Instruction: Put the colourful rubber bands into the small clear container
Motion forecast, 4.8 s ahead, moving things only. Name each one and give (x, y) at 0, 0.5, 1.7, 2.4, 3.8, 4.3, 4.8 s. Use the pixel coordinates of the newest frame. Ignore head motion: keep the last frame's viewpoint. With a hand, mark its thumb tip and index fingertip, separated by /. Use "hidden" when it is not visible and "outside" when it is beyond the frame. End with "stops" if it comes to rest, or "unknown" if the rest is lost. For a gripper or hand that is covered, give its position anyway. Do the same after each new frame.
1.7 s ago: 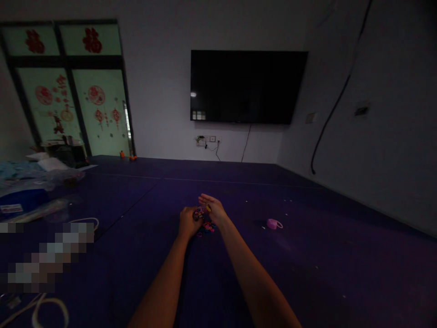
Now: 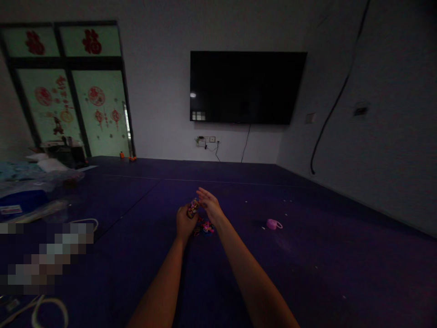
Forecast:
small clear container: (193, 209) (196, 214) (183, 206) (185, 206) (204, 218) (207, 219) (207, 219)
bunch of colourful rubber bands: (206, 227) (206, 227) (205, 228) (197, 228) (219, 216) (213, 210) (215, 213)
left hand: (195, 214)/(195, 207) (197, 215)/(199, 209) (183, 211)/(181, 204) (185, 211)/(183, 204) (201, 223)/(204, 212) (204, 225)/(206, 215) (204, 225)/(205, 215)
right hand: (199, 202)/(198, 190) (198, 213)/(194, 200) (199, 216)/(196, 221) (189, 235)/(192, 220) (225, 204)/(220, 203) (219, 201)/(214, 202) (222, 201)/(216, 202)

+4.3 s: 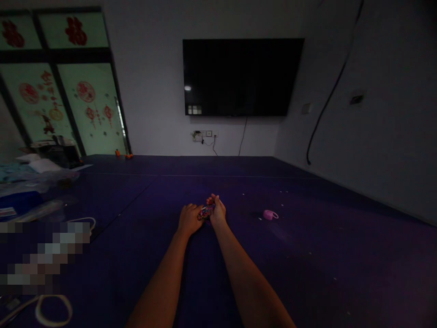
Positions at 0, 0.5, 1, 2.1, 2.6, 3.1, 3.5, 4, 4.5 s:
small clear container: (205, 212) (206, 213) (203, 212) (202, 211) (202, 211) (203, 213) (202, 211) (195, 205) (194, 206)
bunch of colourful rubber bands: (211, 204) (213, 206) (210, 207) (208, 208) (207, 209) (208, 210) (208, 208) (203, 220) (203, 220)
left hand: (203, 218)/(205, 209) (203, 218)/(203, 209) (201, 217)/(201, 209) (202, 216)/(202, 208) (201, 217)/(201, 208) (204, 218)/(201, 214) (203, 216)/(201, 211) (199, 209)/(196, 202) unknown
right hand: (217, 195)/(212, 196) (219, 194)/(214, 195) (209, 199)/(211, 192) (206, 197)/(204, 193) (214, 192)/(200, 195) (211, 192)/(207, 206) (222, 190)/(205, 189) (217, 188)/(203, 188) (206, 190)/(195, 197)

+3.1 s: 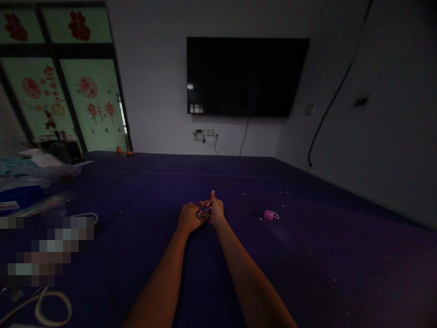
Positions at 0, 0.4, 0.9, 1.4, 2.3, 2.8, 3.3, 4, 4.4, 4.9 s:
small clear container: (203, 211) (203, 209) (196, 203) (195, 204) (194, 206) (193, 203) (182, 198) (183, 197) (184, 199) (196, 203)
bunch of colourful rubber bands: (209, 209) (209, 207) (204, 218) (204, 218) (204, 218) (204, 218) (202, 218) (203, 218) (206, 214) (210, 210)
left hand: (205, 217)/(202, 213) (204, 215)/(202, 210) (200, 208)/(197, 201) unknown
right hand: (213, 191)/(208, 205) (223, 190)/(206, 188) (219, 187)/(204, 187) (208, 188)/(197, 196) (197, 192)/(196, 188) (202, 185)/(193, 193) (200, 200)/(194, 211) (195, 224)/(202, 212) (197, 214)/(200, 216) (207, 200)/(206, 210)

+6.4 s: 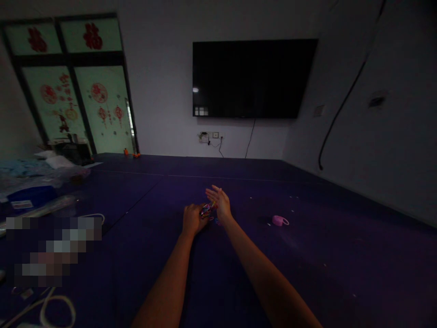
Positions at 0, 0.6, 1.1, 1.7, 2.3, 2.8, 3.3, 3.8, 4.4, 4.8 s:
small clear container: (206, 211) (206, 212) (198, 202) (192, 201) (192, 201) (193, 201) (200, 204) (211, 214) (209, 212) (208, 211)
bunch of colourful rubber bands: (214, 211) (216, 221) (216, 221) (215, 220) hidden hidden hidden hidden (217, 204) (216, 203)
left hand: (207, 216)/(207, 206) (209, 216)/(208, 207) (203, 206)/(199, 203) (198, 203)/(193, 202) (198, 203)/(193, 203) (199, 203)/(193, 204) (203, 209)/(198, 206) (210, 220)/(210, 211) (209, 218)/(208, 209) (208, 217)/(207, 208)
right hand: (220, 187)/(211, 186) (210, 185)/(201, 188) (213, 190)/(212, 193) (213, 224)/(214, 218) (206, 220)/(211, 220) (204, 215)/(207, 216) unknown

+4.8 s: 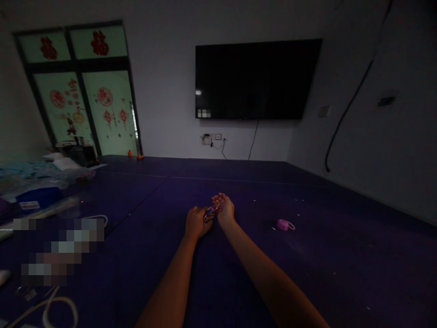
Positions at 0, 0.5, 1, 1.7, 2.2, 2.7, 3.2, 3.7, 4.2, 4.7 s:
small clear container: (210, 214) (208, 214) (207, 212) (204, 216) (201, 204) (195, 202) (198, 203) (205, 205) (207, 208) (208, 210)
bunch of colourful rubber bands: (218, 206) (210, 210) (212, 207) (206, 204) (201, 203) (195, 201) (198, 202) (206, 205) (207, 208) (208, 210)
left hand: (210, 220)/(210, 210) (210, 219)/(209, 210) (209, 217)/(209, 210) (213, 218)/(211, 211) (208, 209)/(204, 206) (202, 206)/(197, 206) (204, 207)/(200, 206) (209, 211)/(205, 208) (210, 213)/(206, 208) (212, 214)/(208, 208)
right hand: (222, 195)/(219, 197) (213, 194)/(204, 200) (225, 189)/(213, 183) (200, 200)/(199, 188) (219, 187)/(207, 180) (219, 226)/(216, 221) (217, 222)/(217, 224) (211, 197)/(209, 200) (212, 202)/(208, 208) (205, 196)/(204, 201)

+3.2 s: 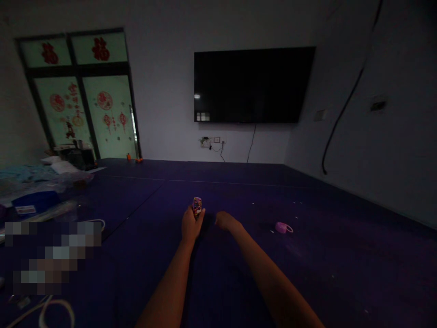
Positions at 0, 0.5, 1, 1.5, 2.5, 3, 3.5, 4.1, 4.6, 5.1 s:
small clear container: (197, 206) (204, 209) (205, 212) (206, 213) (205, 210) (204, 212) (207, 213) stops
pink lid with loop handle: (281, 227) (281, 227) (281, 227) (281, 227) (281, 227) (281, 227) (251, 216) (216, 203) (213, 206) (213, 206)
bunch of colourful rubber bands: (197, 205) (204, 209) (205, 212) (206, 213) (205, 210) (204, 212) (207, 213) stops
left hand: (203, 210)/(198, 209) (208, 215)/(203, 211) (208, 216)/(205, 212) (210, 217)/(206, 211) (209, 215)/(205, 211) (209, 215)/(204, 211) (212, 218)/(205, 212) stops
right hand: (216, 225)/(215, 227) (209, 200)/(207, 203) (211, 205)/(206, 211) (203, 199)/(202, 204) (215, 183)/(207, 203) (212, 187)/(205, 206) (276, 229)/(273, 226) (213, 207)/(209, 201) (215, 210)/(208, 203) (211, 206)/(208, 192)

